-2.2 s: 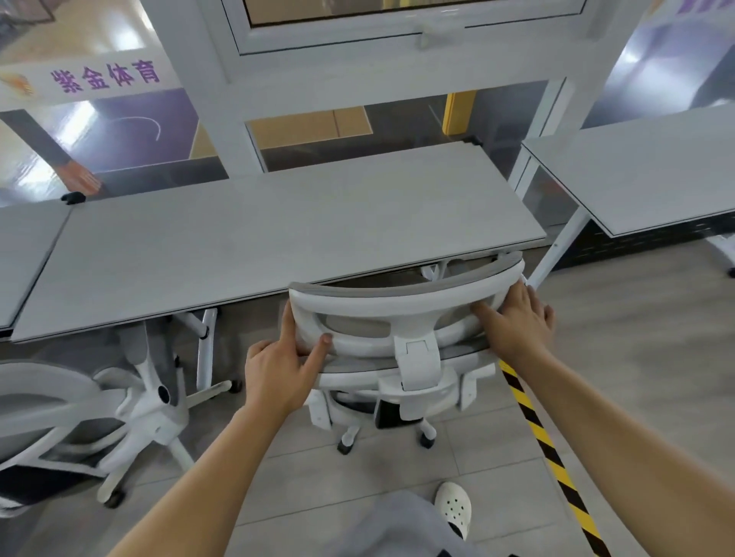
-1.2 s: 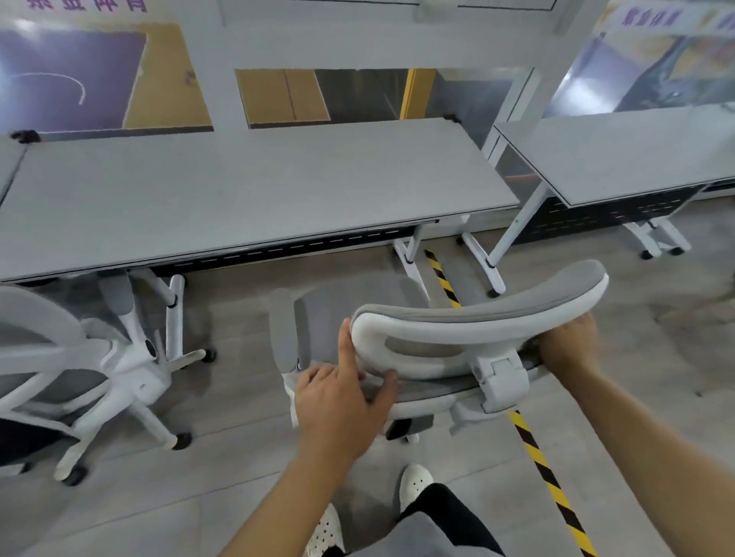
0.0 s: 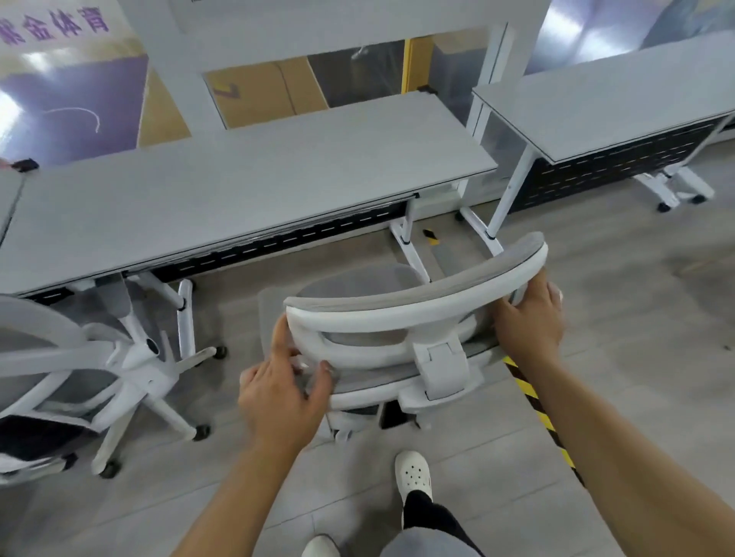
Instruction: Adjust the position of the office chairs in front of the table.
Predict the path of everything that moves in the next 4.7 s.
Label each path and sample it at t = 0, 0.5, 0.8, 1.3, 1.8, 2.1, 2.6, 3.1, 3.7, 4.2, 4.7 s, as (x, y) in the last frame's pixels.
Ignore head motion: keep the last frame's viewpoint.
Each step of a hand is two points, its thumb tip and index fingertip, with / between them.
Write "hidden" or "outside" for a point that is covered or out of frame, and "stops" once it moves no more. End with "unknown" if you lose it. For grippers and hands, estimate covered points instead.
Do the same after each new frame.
white-framed gray mesh office chair: (396, 350) (196, 386) stops
white-framed gray mesh office chair: (63, 379) (63, 379) (63, 379) (63, 379) outside outside outside outside outside outside outside
left hand: (325, 361)/(285, 316) (174, 442)/(130, 393) outside outside outside outside outside outside outside outside outside
right hand: (495, 286)/(528, 254) (329, 463)/(382, 394) outside/(81, 467) outside outside outside outside outside outside outside outside

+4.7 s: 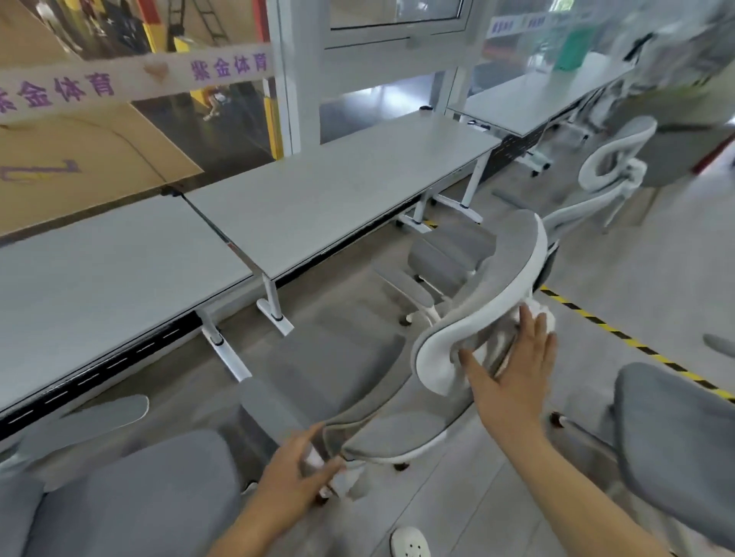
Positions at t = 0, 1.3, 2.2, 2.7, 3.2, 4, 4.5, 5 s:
white-framed gray mesh office chair: (402, 379) (414, 386) (406, 361) (365, 385) stops
white-framed gray mesh office chair: (103, 494) (103, 494) (103, 494) (103, 494) (103, 494) (103, 494) (103, 494) outside
left hand: (345, 464)/(332, 427) (286, 415)/(288, 417) (293, 416)/(292, 411) (228, 445)/(211, 411) outside outside unknown
right hand: (463, 347)/(526, 307) (408, 401)/(442, 353) (413, 393)/(447, 336) (245, 480)/(257, 417) outside/(65, 504) outside unknown

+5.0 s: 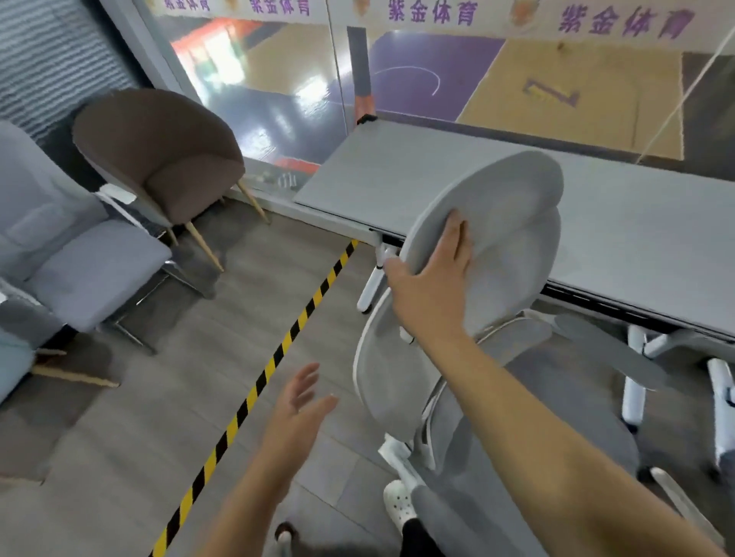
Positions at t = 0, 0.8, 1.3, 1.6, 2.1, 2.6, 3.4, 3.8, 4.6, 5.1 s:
white-framed gray mesh office chair: (482, 356) (455, 362) (453, 370) (457, 382) (462, 412) (473, 434) (486, 476) (481, 479) (406, 508) (398, 496)
left hand: (335, 392)/(323, 360) (379, 257)/(381, 247) (390, 259)/(416, 226) (350, 308)/(385, 262) (309, 322)/(356, 299) (332, 380)/(387, 380) (347, 414)/(400, 427) (333, 429)/(390, 439) (243, 437)/(300, 473) (240, 420)/(292, 452)
right hand: (390, 253)/(458, 211) (373, 255)/(417, 206) (363, 271)/(393, 248) (367, 347)/(398, 325) (505, 480)/(520, 519) outside (480, 473)/outside (458, 498)/outside outside (286, 526)/outside

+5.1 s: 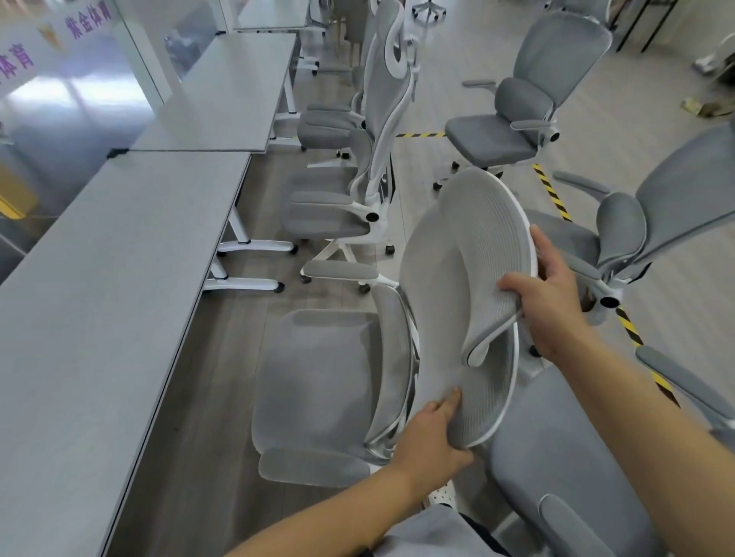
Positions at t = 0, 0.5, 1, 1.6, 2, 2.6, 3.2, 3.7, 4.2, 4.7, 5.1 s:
white-framed gray mesh office chair: (413, 356) (407, 364) (398, 357) (379, 353) (373, 362) stops
white-framed gray mesh office chair: (586, 471) (586, 471) (586, 471) (586, 471) (586, 471) (586, 471) outside outside outside outside (728, 370)
left hand: (471, 452)/(456, 384) (471, 468)/(452, 396) (472, 453)/(462, 386) (465, 458)/(447, 403) outside/(500, 512) outside outside outside outside outside outside
right hand: (499, 281)/(528, 226) (494, 289)/(523, 235) (492, 276)/(517, 221) (503, 275)/(522, 232) (621, 526)/(616, 478) outside outside outside outside outside outside

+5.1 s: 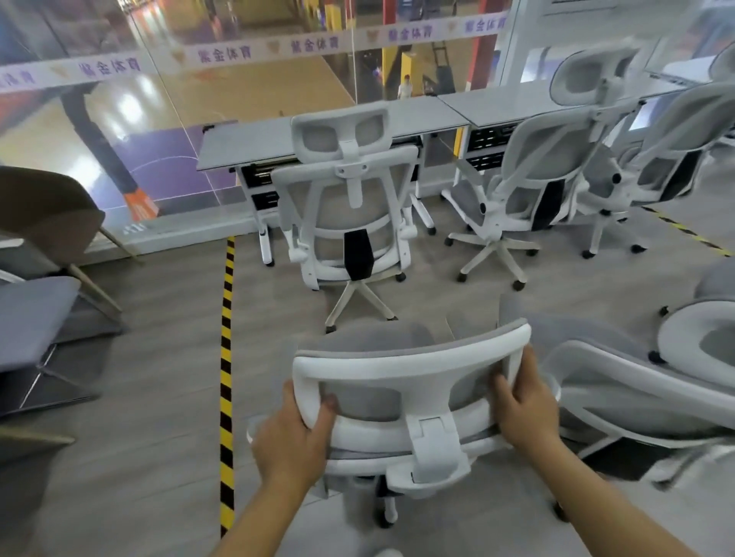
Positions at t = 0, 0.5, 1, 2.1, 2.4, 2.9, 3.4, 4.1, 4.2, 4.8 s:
white-framed gray mesh office chair: (408, 425) (457, 403) (459, 395) (410, 362) (417, 376) (424, 392) (428, 389) (403, 361) stops
white-framed gray mesh office chair: (643, 402) (643, 402) (643, 402) (643, 402) (643, 402) (643, 402) (643, 402) (643, 402) (643, 402) (651, 381)
left hand: (325, 394)/(308, 385) (405, 347)/(378, 336) (456, 345)/(412, 340) (365, 352)/(354, 348) (365, 364)/(350, 352) (361, 375)/(344, 357) (363, 375)/(339, 359) (438, 290)/(405, 245) (523, 286)/(494, 238) outside
right hand: (498, 373)/(512, 333) (559, 331)/(570, 298) (585, 312)/(584, 287) (526, 314)/(515, 301) (524, 329)/(524, 313) (529, 332)/(532, 318) (526, 329)/(530, 315) (608, 368)/(629, 328) (663, 388)/(699, 354) outside

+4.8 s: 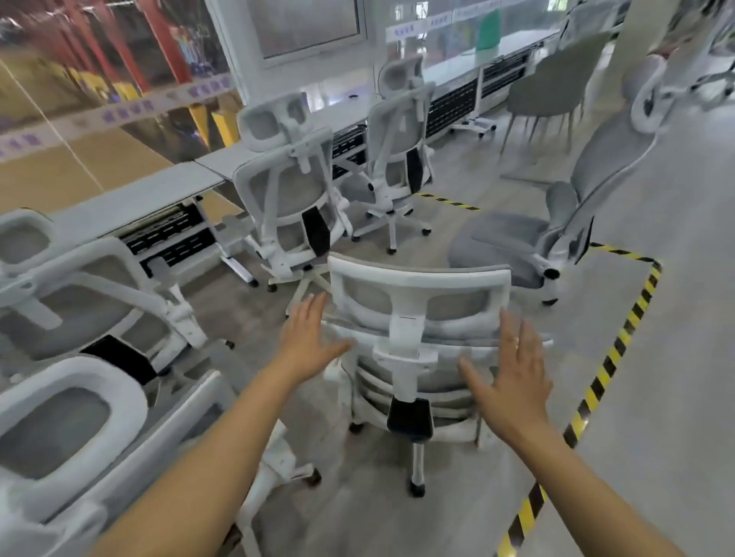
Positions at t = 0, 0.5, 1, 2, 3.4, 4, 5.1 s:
white-framed gray mesh office chair: (413, 362) (421, 334) (420, 287) (435, 235) (425, 234) (424, 229) (422, 240)
left hand: (352, 338)/(323, 292) (365, 296)/(339, 276) (398, 266)/(384, 254) (435, 197)/(413, 189) (410, 201)/(391, 188) (409, 200)/(381, 198) (408, 208)/(379, 211)
right hand: (462, 359)/(506, 312) (473, 293)/(478, 263) (473, 225)/(468, 214) (476, 174)/(462, 157) (465, 164)/(453, 153) (468, 158)/(460, 147) (463, 166)/(456, 154)

